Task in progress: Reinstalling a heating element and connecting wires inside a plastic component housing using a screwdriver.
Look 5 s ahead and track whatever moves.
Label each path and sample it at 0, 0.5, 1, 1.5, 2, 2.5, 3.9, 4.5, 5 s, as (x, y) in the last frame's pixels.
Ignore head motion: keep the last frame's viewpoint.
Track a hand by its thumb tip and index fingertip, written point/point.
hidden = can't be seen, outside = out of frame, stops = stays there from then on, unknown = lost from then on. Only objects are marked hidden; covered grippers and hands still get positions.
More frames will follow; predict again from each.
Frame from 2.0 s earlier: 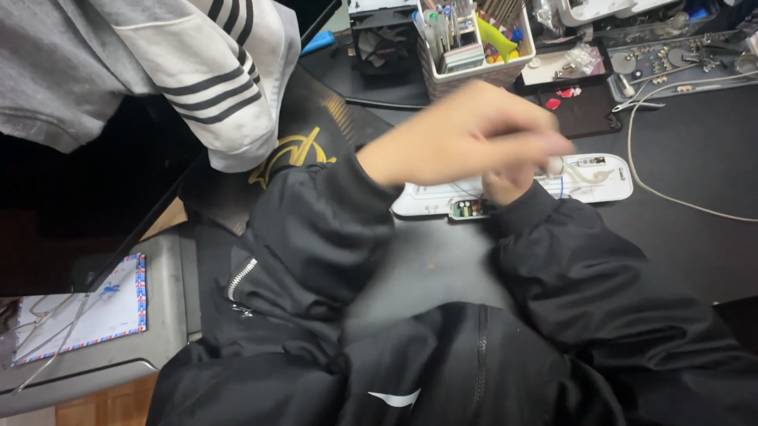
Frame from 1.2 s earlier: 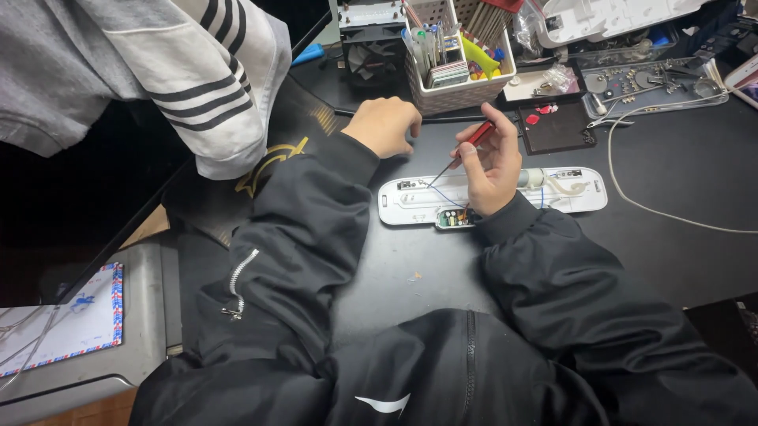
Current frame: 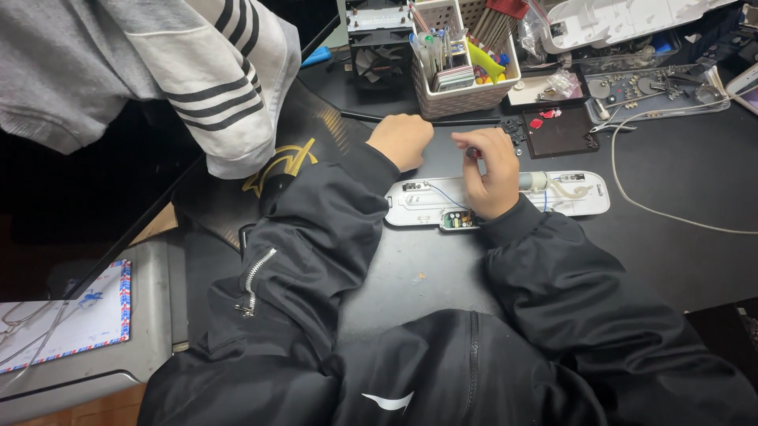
left hand: (417, 151)/(417, 147) (449, 153)/(457, 144) (458, 150)/(465, 127) (434, 156)/(441, 150) (413, 180)/(422, 180) (418, 175)/(421, 169) (424, 173)/(425, 175) stops
right hand: (471, 149)/(453, 135) (463, 146)/(457, 134) (458, 149)/(454, 140) (461, 149)/(464, 149) stops

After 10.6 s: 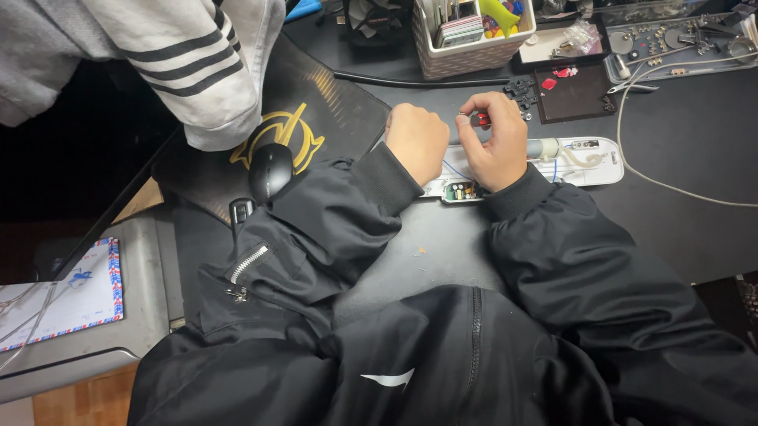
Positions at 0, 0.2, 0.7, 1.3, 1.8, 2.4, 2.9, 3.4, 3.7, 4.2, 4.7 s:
left hand: (430, 151)/(421, 153) (430, 149)/(422, 150) (445, 124)/(434, 123) (462, 109)/(442, 114) (456, 108)/(435, 116) (454, 108)/(445, 113) (453, 109)/(443, 115) (452, 106)/(444, 111) (454, 106)/(443, 110) (451, 106)/(444, 109) (447, 106)/(444, 106)

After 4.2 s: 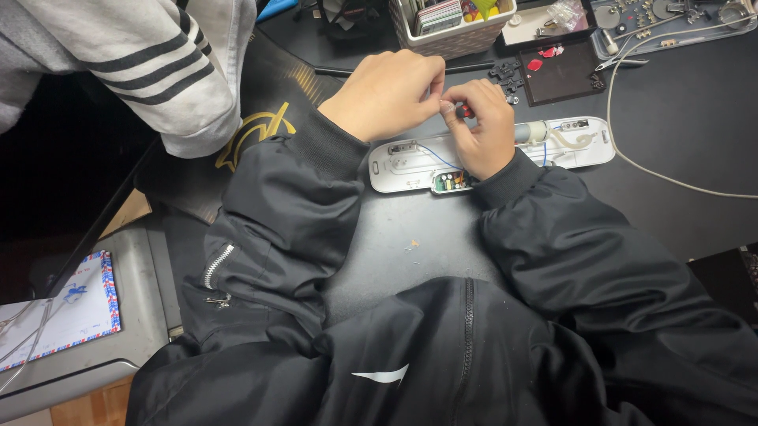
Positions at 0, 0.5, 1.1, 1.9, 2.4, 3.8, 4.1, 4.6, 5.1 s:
red-handled screwdriver: (464, 111) (463, 112) (461, 114) (462, 114) (462, 112) (466, 113) (475, 112) (490, 120) (489, 118)
small metal bracket: (400, 149) (400, 149) (400, 149) (400, 149) (400, 149) hidden hidden (431, 102) (428, 89)
left hand: (433, 96)/(426, 98) (429, 96)/(427, 96) (423, 99)/(417, 96) (384, 130)/(392, 131) (380, 129)/(388, 129) (387, 156)/(384, 140) (391, 157)/(391, 139) (414, 107)/(411, 106) (415, 93)/(411, 90)
right hand: (443, 99)/(446, 109) (441, 101)/(445, 112) (441, 104)/(442, 113) (443, 105)/(444, 115) (442, 105)/(443, 116) (444, 104)/(445, 115) (453, 100)/(453, 111) (471, 104)/(467, 110) (470, 100)/(465, 108)

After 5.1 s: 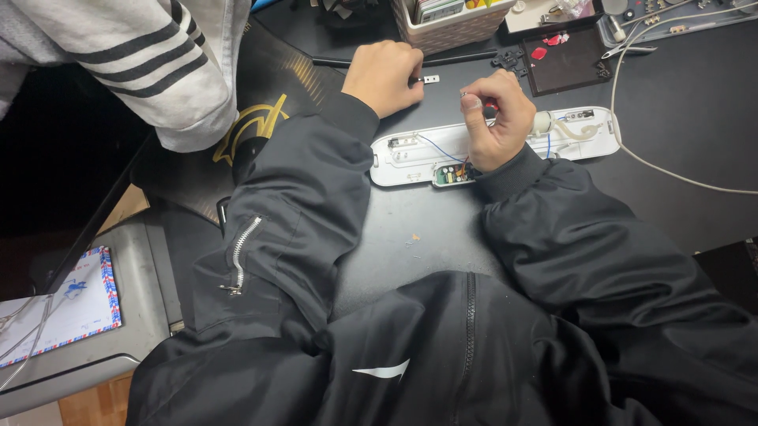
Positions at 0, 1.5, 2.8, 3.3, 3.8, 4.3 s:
left hand: (415, 84)/(410, 81) (456, 75)/(463, 69) (428, 63)/(425, 70) (425, 73)/(427, 78) (418, 73)/(416, 85) (420, 74)/(420, 81)
right hand: (470, 91)/(465, 99) (462, 80)/(459, 88) (471, 78)/(475, 61) (468, 79)/(472, 63) (466, 81)/(467, 66) (466, 82)/(466, 70)

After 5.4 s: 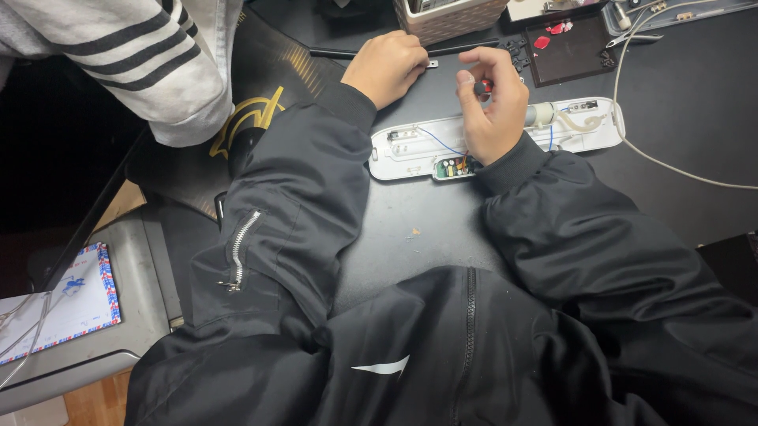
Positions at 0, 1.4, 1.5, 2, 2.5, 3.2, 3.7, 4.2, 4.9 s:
red-handled screwdriver: (483, 88) (483, 87) (483, 88) (482, 87) (483, 87) (482, 87) (482, 87) (482, 88) (562, 53)
left hand: (420, 65)/(420, 69) (414, 65)/(420, 67) (413, 66)/(420, 68) (412, 66)/(419, 68) (414, 65)/(420, 69) (415, 65)/(419, 67) (416, 64)/(418, 67) (429, 68)/(432, 67) (498, 189)/(515, 124)
right hand: (464, 73)/(463, 61) (464, 74)/(463, 63) (463, 74)/(462, 62) (464, 73)/(462, 62) (464, 73)/(462, 62) (464, 74)/(461, 62) (463, 73)/(462, 62) (464, 74)/(461, 64) (540, 33)/(544, 18)

